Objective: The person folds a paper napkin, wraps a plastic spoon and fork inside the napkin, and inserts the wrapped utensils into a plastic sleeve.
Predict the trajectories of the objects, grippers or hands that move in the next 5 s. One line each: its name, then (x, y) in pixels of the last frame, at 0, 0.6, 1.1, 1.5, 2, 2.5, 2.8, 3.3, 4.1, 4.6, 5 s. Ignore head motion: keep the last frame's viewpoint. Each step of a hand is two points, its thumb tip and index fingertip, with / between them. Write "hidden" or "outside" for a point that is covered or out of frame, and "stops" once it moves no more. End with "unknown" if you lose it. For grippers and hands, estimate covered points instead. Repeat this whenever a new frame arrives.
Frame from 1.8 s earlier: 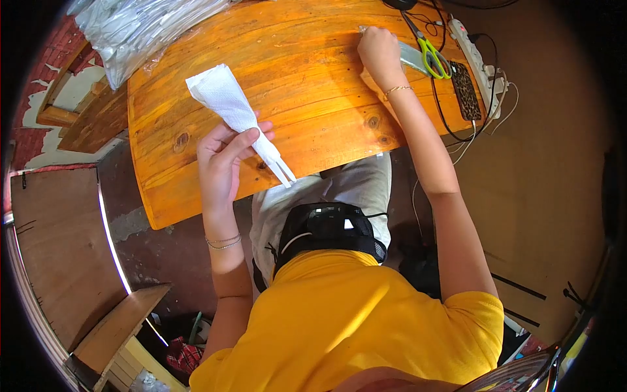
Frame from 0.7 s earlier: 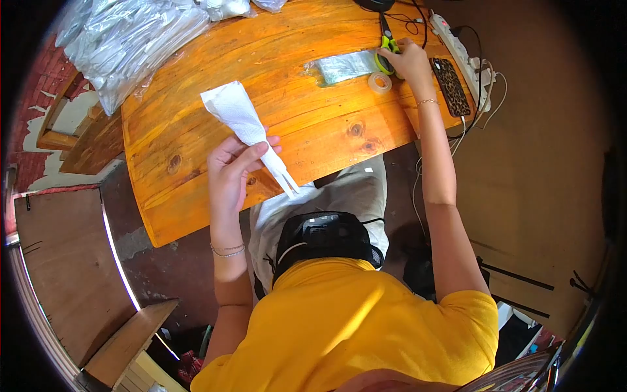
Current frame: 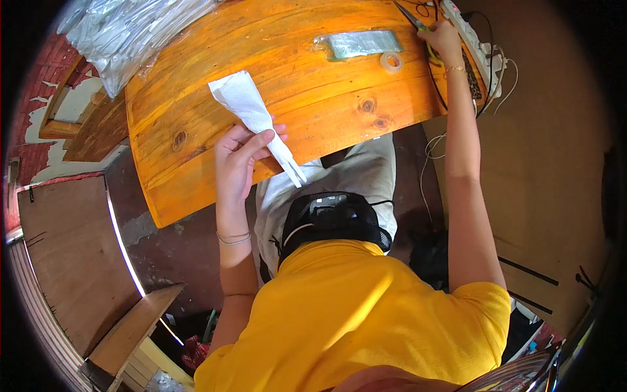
plastic utensils wrapped in a white napkin: (256, 119) (262, 111) (260, 110) (249, 106) (253, 103) (261, 106) (269, 107) (274, 106) (273, 107) outside outside
stack of clear plastic sleeves: (362, 44) (355, 36) (357, 6) (357, 6) (357, 6) (357, 6) (357, 6) (358, 0) outside (362, 1) (363, 10)
small roll of clear tape: (391, 62) (391, 62) (391, 62) (391, 61) (412, 51) hidden hidden hidden hidden hidden (415, 51)
left hand: (268, 133)/(271, 119) (275, 126)/(278, 112) (270, 124)/(272, 110) (260, 119)/(263, 105) (265, 116)/(269, 102) (271, 121)/(274, 105) (279, 120)/(282, 106) (285, 121)/(287, 106) (283, 120)/(285, 106) outside outside
right hand: (419, 32)/(432, 32) (353, 47)/(346, 41) (388, 23)/(380, 20) (393, 44)/(394, 37) (403, 50)/(404, 38) (383, 41)/(380, 27) (380, 35)/(378, 28) (376, 28)/(376, 26) (371, 27)/(373, 26) (373, 39)/(374, 31) (373, 45)/(376, 41)

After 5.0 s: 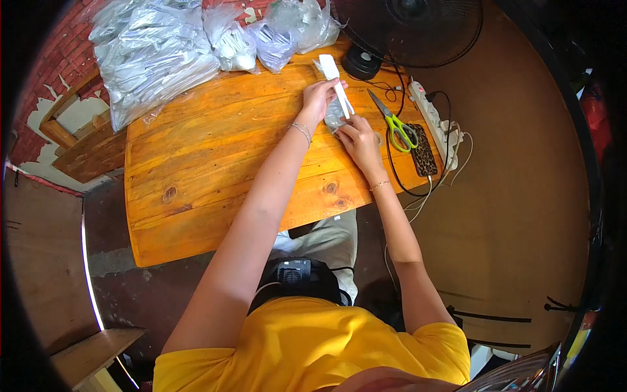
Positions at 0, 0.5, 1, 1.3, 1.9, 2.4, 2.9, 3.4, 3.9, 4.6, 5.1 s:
plastic utensils wrapped in a white napkin: (336, 83) (336, 83) (311, 69) (250, 87) (264, 121) (261, 109) (299, 103) (266, 127) (258, 134) (296, 108) (258, 115)
clear plastic sleeve: hidden (345, 139) (339, 179) (272, 131) (242, 145) (254, 156) (231, 106) (230, 118) (217, 134) (232, 121) (225, 165)
left hand: (336, 78)/(339, 80) (338, 80)/(337, 80) (309, 64)/(314, 65) (247, 87)/(259, 83) (262, 130)/(271, 124) (262, 118)/(271, 114) (196, 75)/(201, 113) (189, 98)/(203, 143) (165, 124)/(193, 158) (179, 153)/(189, 183) (171, 119)/(194, 93)
right hand: (341, 133)/(345, 130) (359, 158)/(362, 154) (392, 115)/(388, 118) (295, 102)/(292, 103) (269, 88)/(271, 79) (271, 128)/(272, 115) (304, 110)/(291, 109) (275, 139)/(251, 138) (261, 146)/(245, 147) (299, 127)/(288, 121) (274, 142)/(267, 139)

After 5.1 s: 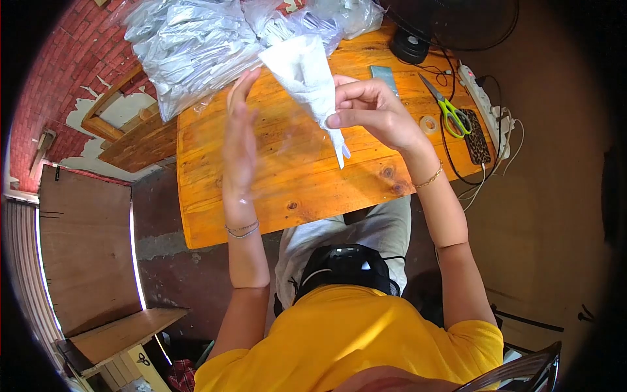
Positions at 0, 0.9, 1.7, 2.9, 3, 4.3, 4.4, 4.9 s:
plastic utensils wrapped in a white napkin: (315, 96) (373, 42) (354, 27) (368, 42) (364, 41) (340, 61) (340, 61) (357, 66)
clear plastic sleeve: (282, 147) (285, 143) (299, 176) (301, 188) (301, 188) (315, 194) (316, 190) (304, 169)
left hand: (226, 103)/(246, 79) (288, 119)/(286, 111) (304, 128)/(301, 114) (306, 124)/(304, 115) (306, 125)/(306, 115) (325, 129)/(320, 104) (328, 131)/(322, 106) (326, 118)/(320, 101)
right hand: (333, 122)/(326, 119) (370, 58)/(360, 56) (370, 21)/(363, 23) (364, 55)/(372, 44) (359, 57)/(368, 45) (338, 76)/(340, 73) (336, 77)/(341, 70) (345, 92)/(353, 85)

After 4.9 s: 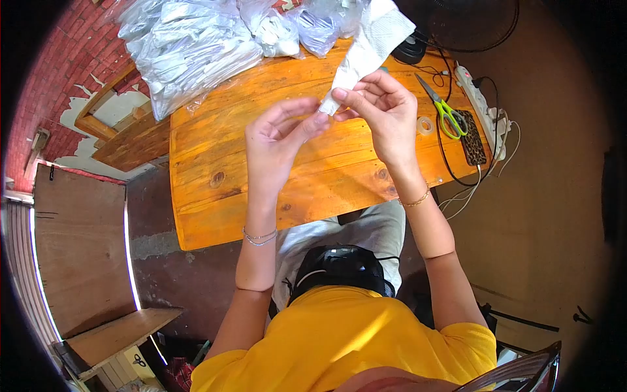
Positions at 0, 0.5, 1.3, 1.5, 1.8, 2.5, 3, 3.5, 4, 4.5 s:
plastic utensils wrapped in a white napkin: (355, 67) (355, 103) (410, 130) (450, 128) (465, 123) (452, 119) (444, 97) (391, 80) stops
left hand: (321, 120)/(315, 102) (265, 126)/(280, 108) (271, 106)/(286, 107) (308, 81)/(309, 80) (393, 129)/(392, 122) (384, 107)/(385, 99) (386, 99)/(384, 98) (383, 108)/(382, 106) (378, 109)/(377, 106) (381, 105)/(381, 103)
right hand: (342, 93)/(350, 86) (349, 122)/(351, 114) (411, 158)/(398, 145) (447, 152)/(437, 138) (461, 144)/(453, 130) (449, 137)/(443, 124) (443, 113)/(437, 106) (396, 85)/(391, 87) stops

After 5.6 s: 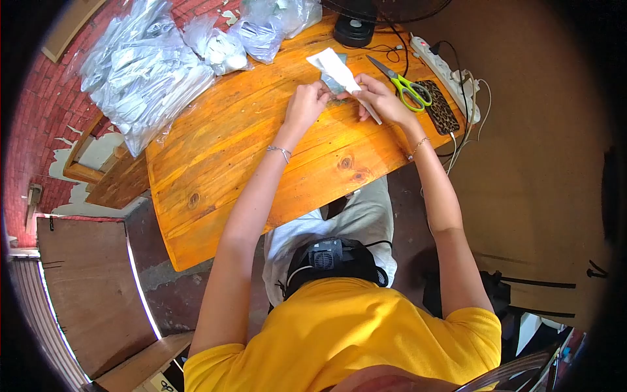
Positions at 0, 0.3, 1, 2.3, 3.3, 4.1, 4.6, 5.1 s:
plastic utensils wrapped in a white napkin: (347, 82) (340, 87) (340, 85) (259, 95) (298, 54) (270, 51) stops
stack of clear plastic sleeves: (334, 78) (333, 69) (309, 69) stops
clear plastic sleeve: hidden hidden (233, 106) (246, 107) (250, 106) (246, 107) (242, 128) (232, 165)
left hand: (326, 94)/(325, 93) (326, 89)/(326, 87) (232, 63)/(234, 66) (249, 82)/(250, 75) (217, 120)/(219, 112) (219, 102)/(232, 97) (233, 107)/(241, 106) (214, 101)/(228, 116)
right hand: (356, 90)/(351, 89) (349, 96)/(349, 95) (349, 95)/(348, 96) (266, 102)/(258, 99) (303, 65)/(290, 63) (279, 64)/(268, 65) stops

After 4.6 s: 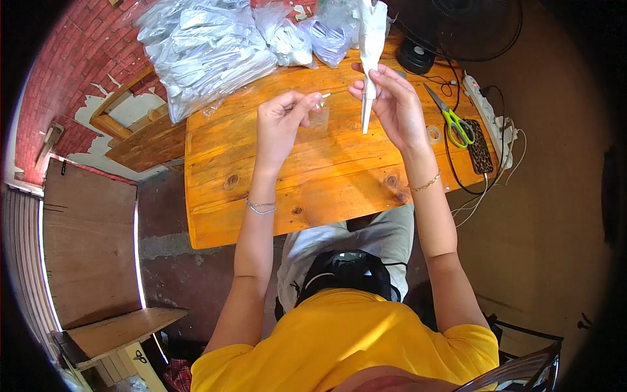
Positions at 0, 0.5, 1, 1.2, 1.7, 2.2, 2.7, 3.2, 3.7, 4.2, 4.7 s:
plastic utensils wrapped in a white napkin: (370, 59) (366, 59) (361, 65) (353, 94) (375, 132) (391, 136) (397, 138) (379, 159) (366, 147) (383, 141) (368, 144)
clear plastic sleeve: (315, 122) (297, 155) (307, 170) (315, 166) (336, 192) (330, 204) (345, 199) (346, 183) (342, 189) (335, 192) (330, 196)
left hand: (313, 100)/(319, 101) (295, 88)/(305, 107) (313, 97)/(318, 96) (322, 107)/(320, 103) (335, 157)/(341, 152) (325, 155)/(329, 176) (346, 173)/(339, 175) (335, 158)/(334, 157) (345, 159)/(351, 154) (338, 161)/(325, 146) (336, 158)/(330, 151)
right hand: (377, 70)/(365, 68) (373, 71)/(361, 69) (368, 76)/(356, 72) (362, 112)/(348, 104) (370, 165)/(364, 148) (383, 171)/(378, 152) (390, 172)/(386, 150) (374, 194)/(373, 168) (366, 176)/(360, 158) (381, 170)/(373, 153) (373, 174)/(370, 155)

